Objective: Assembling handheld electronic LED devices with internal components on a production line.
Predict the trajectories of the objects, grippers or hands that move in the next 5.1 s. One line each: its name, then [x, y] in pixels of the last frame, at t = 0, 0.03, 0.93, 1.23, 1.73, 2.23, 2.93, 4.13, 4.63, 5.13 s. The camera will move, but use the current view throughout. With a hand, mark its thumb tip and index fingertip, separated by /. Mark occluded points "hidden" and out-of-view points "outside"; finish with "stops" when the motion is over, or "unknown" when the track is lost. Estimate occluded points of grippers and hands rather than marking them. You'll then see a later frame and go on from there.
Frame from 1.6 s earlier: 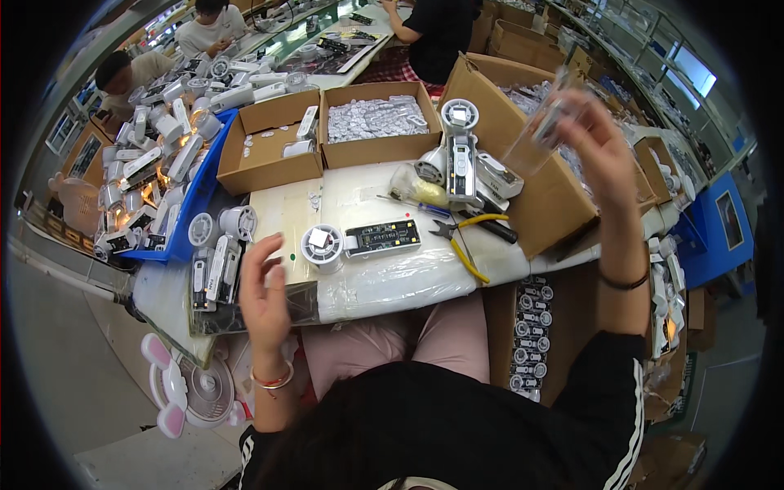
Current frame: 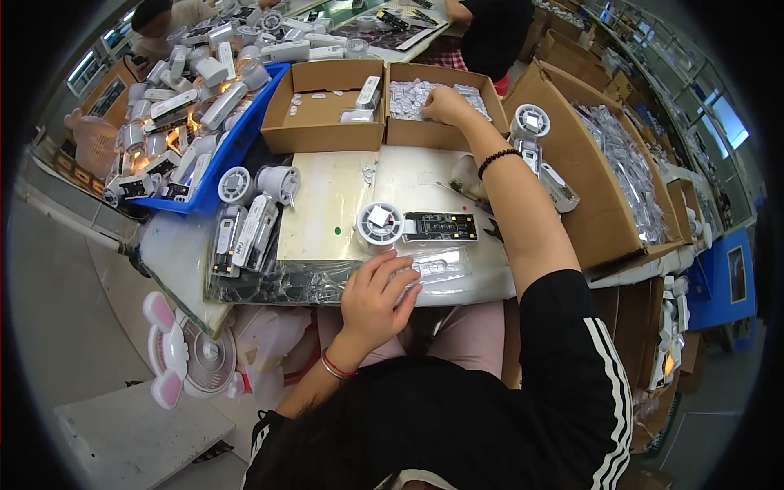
small white plastic button piece: hidden hidden [490, 267] [489, 267] [479, 268] [433, 268] [434, 267] [436, 265] [439, 267] hidden
left hand: [415, 287]/[415, 276] [415, 286]/[415, 276] [412, 285]/[413, 275] [411, 284]/[414, 275] [410, 284]/[412, 268] [411, 286]/[415, 268] [414, 286]/[426, 267] [414, 286]/[427, 268] [413, 287]/[427, 267] [332, 200]/[355, 205]
right hand: [427, 112]/[431, 109] [427, 111]/[430, 107] [496, 291]/[496, 275] [496, 281]/[498, 273] [490, 276]/[491, 268] [460, 280]/[447, 269] unknown

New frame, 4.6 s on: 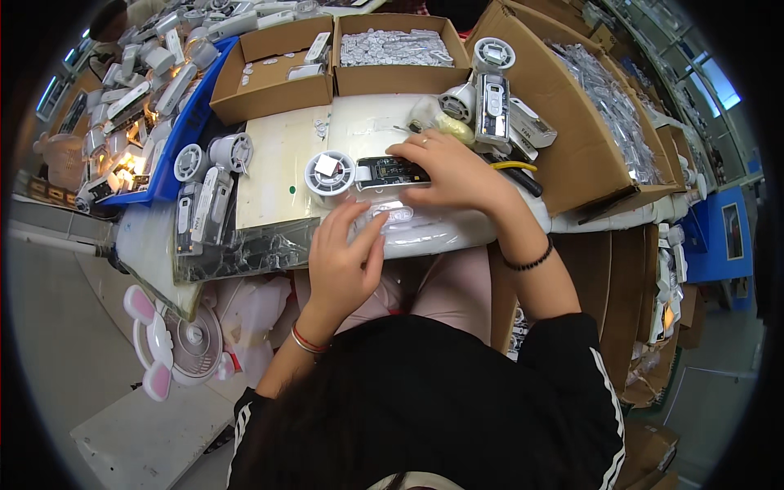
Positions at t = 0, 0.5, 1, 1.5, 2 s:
white LED device with round head and black circuit board: [377, 171] [359, 182] [367, 195] [376, 210] [375, 210]
left hand: [374, 241]/[386, 217] [272, 160]/[302, 163] [286, 153]/[327, 149] [345, 168]/[357, 178] [343, 174]/[352, 185]
right hand: [406, 193]/[395, 154] [409, 192]/[385, 176] [382, 233]/[378, 167] [388, 236]/[383, 189] [387, 239]/[384, 193]

